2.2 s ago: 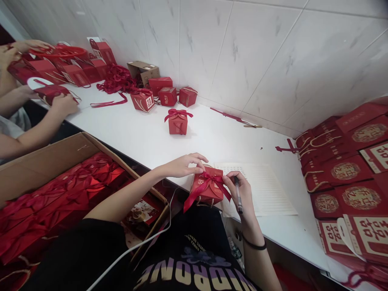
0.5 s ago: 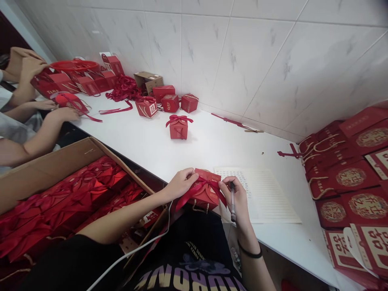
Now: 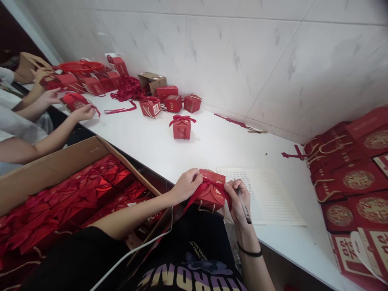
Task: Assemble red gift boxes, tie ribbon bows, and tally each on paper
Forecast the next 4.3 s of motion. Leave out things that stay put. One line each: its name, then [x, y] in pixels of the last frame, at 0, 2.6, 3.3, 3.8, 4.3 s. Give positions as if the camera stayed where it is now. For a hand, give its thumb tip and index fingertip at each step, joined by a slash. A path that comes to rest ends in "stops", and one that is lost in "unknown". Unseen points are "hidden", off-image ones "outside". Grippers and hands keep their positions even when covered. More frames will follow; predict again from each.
red gift box with bow and gold cord handle: [210, 191] [99, 191] [135, 182] stops
clear pen with black cap: [244, 206] hidden [276, 224] [292, 209] [292, 215]
left hand: [202, 174]/[197, 181] [105, 201]/[95, 179] unknown

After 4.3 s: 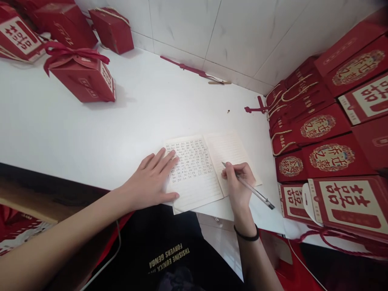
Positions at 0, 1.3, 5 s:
clear pen with black cap: [249, 186] [208, 186] hidden
right hand: [229, 163]/[232, 171] [186, 177]/[194, 192] unknown

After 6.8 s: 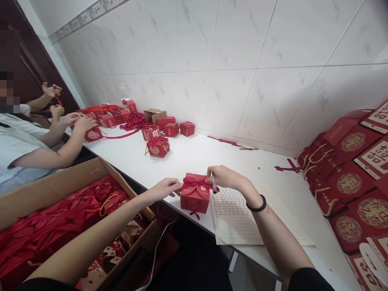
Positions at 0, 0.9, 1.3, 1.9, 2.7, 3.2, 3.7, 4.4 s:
red gift box with ribbon and red cord handle: [196, 194] [195, 190] [202, 190] [207, 190] [203, 190] stops
clear pen with black cap: [214, 183] [244, 168] [268, 156] [261, 160] [214, 183] [214, 182] [217, 177] [213, 178]
left hand: [186, 184]/[180, 191] [163, 182]/[157, 187] [144, 153]/[146, 157] [205, 120]/[215, 119] [200, 179]/[201, 181] [201, 178]/[201, 181] [198, 177]/[198, 179] [200, 177]/[200, 177]
right hand: [211, 180]/[209, 182] [241, 164]/[237, 164] [253, 152]/[253, 151] [238, 139]/[245, 141] [212, 178]/[208, 182] [210, 178]/[208, 179] [210, 175]/[210, 177] [210, 174]/[209, 177]

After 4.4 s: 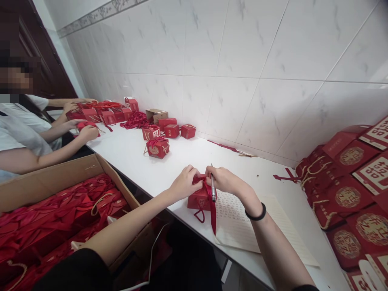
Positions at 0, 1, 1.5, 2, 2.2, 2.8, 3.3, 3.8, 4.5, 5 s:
clear pen with black cap: [213, 183] [212, 187] [224, 186] [222, 175] [235, 172] [264, 168] [287, 167] [277, 170] [272, 188] [270, 178]
left hand: [199, 181]/[199, 180] [197, 179]/[200, 180] [197, 179]/[199, 181] [204, 179]/[200, 181] [201, 175]/[200, 176] [190, 163]/[193, 169] [185, 155]/[187, 156] [186, 155]/[185, 149] [184, 137]/[179, 138] [178, 141]/[175, 142]
right hand: [210, 179]/[209, 181] [208, 183]/[209, 185] [212, 186]/[213, 185] [213, 170]/[219, 175] [214, 165]/[219, 171] [227, 155]/[229, 162] [257, 145]/[256, 150] [255, 146]/[259, 158] [240, 167]/[233, 170] [244, 160]/[248, 171]

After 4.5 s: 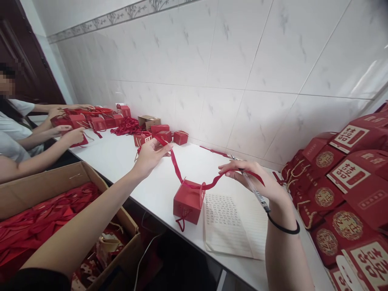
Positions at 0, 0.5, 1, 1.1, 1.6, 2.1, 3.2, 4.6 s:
clear pen with black cap: [255, 191] [254, 182] [255, 178] [247, 179] [228, 178] [218, 181] [212, 184] [220, 172]
left hand: [174, 144]/[170, 145] [168, 147]/[165, 149] [180, 149]/[174, 156] [184, 147]/[177, 154] [201, 163]/[207, 154] [208, 163]/[205, 169] [202, 161]/[202, 167] [178, 158]/[175, 160]
right hand: [227, 172]/[221, 175] [231, 165]/[235, 175] [227, 158]/[231, 162] [221, 160]/[226, 163] [211, 158]/[216, 165] [203, 165]/[214, 168] [195, 175]/[202, 171] [216, 165]/[219, 165]

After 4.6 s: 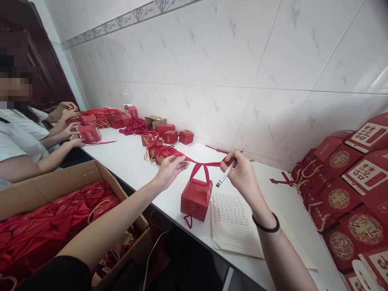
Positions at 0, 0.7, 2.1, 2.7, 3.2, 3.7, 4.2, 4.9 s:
clear pen with black cap: [228, 171] [243, 187] [214, 188] [215, 193] [220, 189] [229, 194] [222, 196] [242, 168]
left hand: [186, 156]/[183, 158] [173, 169]/[172, 169] [189, 189]/[184, 195] [189, 194]/[181, 199] [189, 193]/[178, 200] [187, 195]/[176, 199] [185, 197]/[173, 199] [192, 163]/[187, 174]
right hand: [224, 164]/[227, 164] [252, 187]/[243, 185] [211, 188]/[210, 185] [214, 193]/[209, 191] [220, 190]/[216, 193] [221, 192]/[219, 196] [226, 196]/[223, 199] [221, 161]/[221, 163]

